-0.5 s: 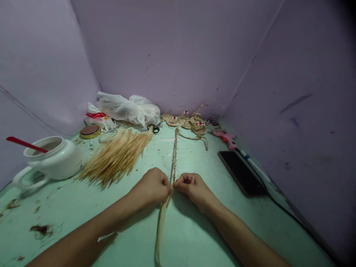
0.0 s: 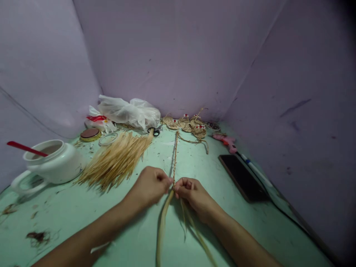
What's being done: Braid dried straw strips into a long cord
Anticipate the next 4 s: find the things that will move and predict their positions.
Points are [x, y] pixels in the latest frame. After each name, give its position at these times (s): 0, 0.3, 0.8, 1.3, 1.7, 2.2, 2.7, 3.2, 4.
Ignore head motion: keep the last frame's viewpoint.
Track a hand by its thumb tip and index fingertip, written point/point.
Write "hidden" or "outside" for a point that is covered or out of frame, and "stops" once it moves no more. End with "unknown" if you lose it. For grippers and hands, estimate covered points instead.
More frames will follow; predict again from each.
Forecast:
braided straw cord with loose ends: [174, 180] [174, 181] [176, 185] [176, 184] [175, 182] [174, 181] [173, 182] [176, 186] [179, 174]
left hand: [175, 190]/[172, 196] [178, 192]/[174, 197] [173, 194]/[172, 198] [175, 195]/[175, 196] [171, 195]/[172, 199] [174, 207]/[173, 215] [176, 194]/[174, 200] [173, 198]/[174, 200] [174, 200]/[176, 206]
right hand: [174, 190]/[176, 192] [174, 192]/[175, 191] [178, 200]/[178, 207] [181, 185]/[182, 190] [175, 194]/[178, 195] [173, 191]/[176, 191] [171, 194]/[174, 193] [180, 204]/[179, 212] [176, 131]/[181, 137]

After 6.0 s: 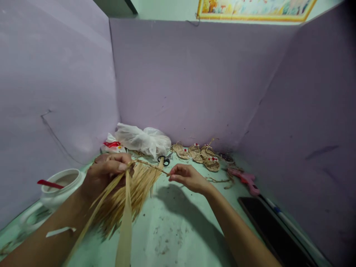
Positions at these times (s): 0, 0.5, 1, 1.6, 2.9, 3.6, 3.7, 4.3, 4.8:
braided straw cord with loose ends: [150, 166] [166, 182] [168, 183] [158, 194] [162, 192] [189, 177] [189, 175] [188, 171] [188, 172]
left hand: [124, 167]/[126, 172] [159, 212]/[157, 220] [149, 189]/[146, 194] [150, 177]/[149, 183] [157, 184]/[159, 190] [186, 171]/[186, 175] [186, 169]/[186, 171] [188, 165]/[185, 166] [186, 167]/[185, 168]
right hand: [172, 176]/[171, 174] [164, 169]/[162, 181] [177, 168]/[177, 171] [155, 189]/[156, 188] [162, 191]/[168, 183] [189, 167]/[191, 162] [190, 163]/[193, 159] [192, 163]/[190, 163] [194, 170]/[193, 168]

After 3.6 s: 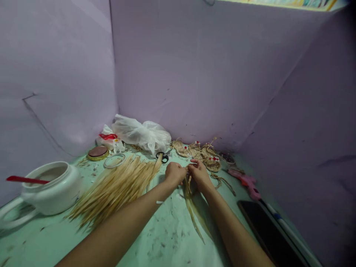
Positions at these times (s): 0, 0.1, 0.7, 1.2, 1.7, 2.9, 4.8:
braided straw cord with loose ends: [187, 177] [188, 174] [187, 170] [187, 171] [188, 170] stops
left hand: [185, 170]/[185, 173] [185, 167]/[185, 169] [187, 163]/[184, 164] [185, 165]/[184, 165] [185, 166]/[183, 168] [186, 169]/[186, 168] [187, 168]/[184, 165]
right hand: [189, 165]/[191, 160] [189, 162]/[193, 157] [192, 161]/[189, 161] [194, 169]/[192, 167] [197, 184]/[194, 183] [193, 168]/[194, 167] [190, 168]/[189, 169]

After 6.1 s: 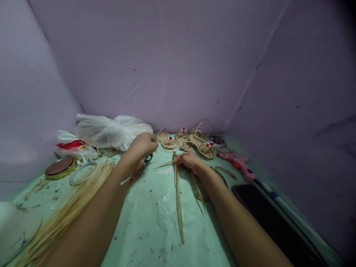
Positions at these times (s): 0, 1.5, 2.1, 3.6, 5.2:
single dried straw strip: [135, 178] [148, 176] [156, 173] hidden [188, 178]
left hand: [157, 147]/[156, 148] [166, 166]/[166, 166] [172, 159]/[171, 165] unknown

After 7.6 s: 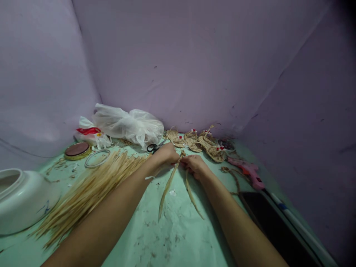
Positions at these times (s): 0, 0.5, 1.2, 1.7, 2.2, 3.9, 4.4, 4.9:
left hand: [177, 163]/[175, 163] [182, 158]/[181, 158] [181, 165]/[180, 162] [182, 164]/[178, 161] [183, 162]/[179, 162] [181, 166]/[179, 167] stops
right hand: [181, 160]/[183, 163] [184, 160]/[186, 163] [187, 164]/[187, 165] [183, 167]/[184, 165] [190, 156]/[189, 156] [184, 168]/[183, 168] [186, 165]/[188, 166] [181, 170]/[181, 172]

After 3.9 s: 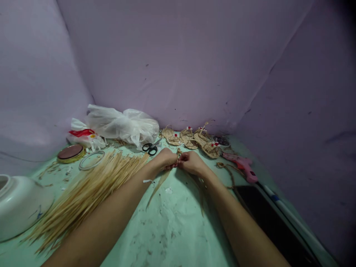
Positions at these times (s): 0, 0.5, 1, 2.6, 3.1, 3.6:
right hand: [180, 165]/[178, 166] [181, 162]/[183, 163] [176, 168]/[177, 170] [179, 162]/[179, 163] [183, 166]/[181, 165] [177, 174]/[176, 172]

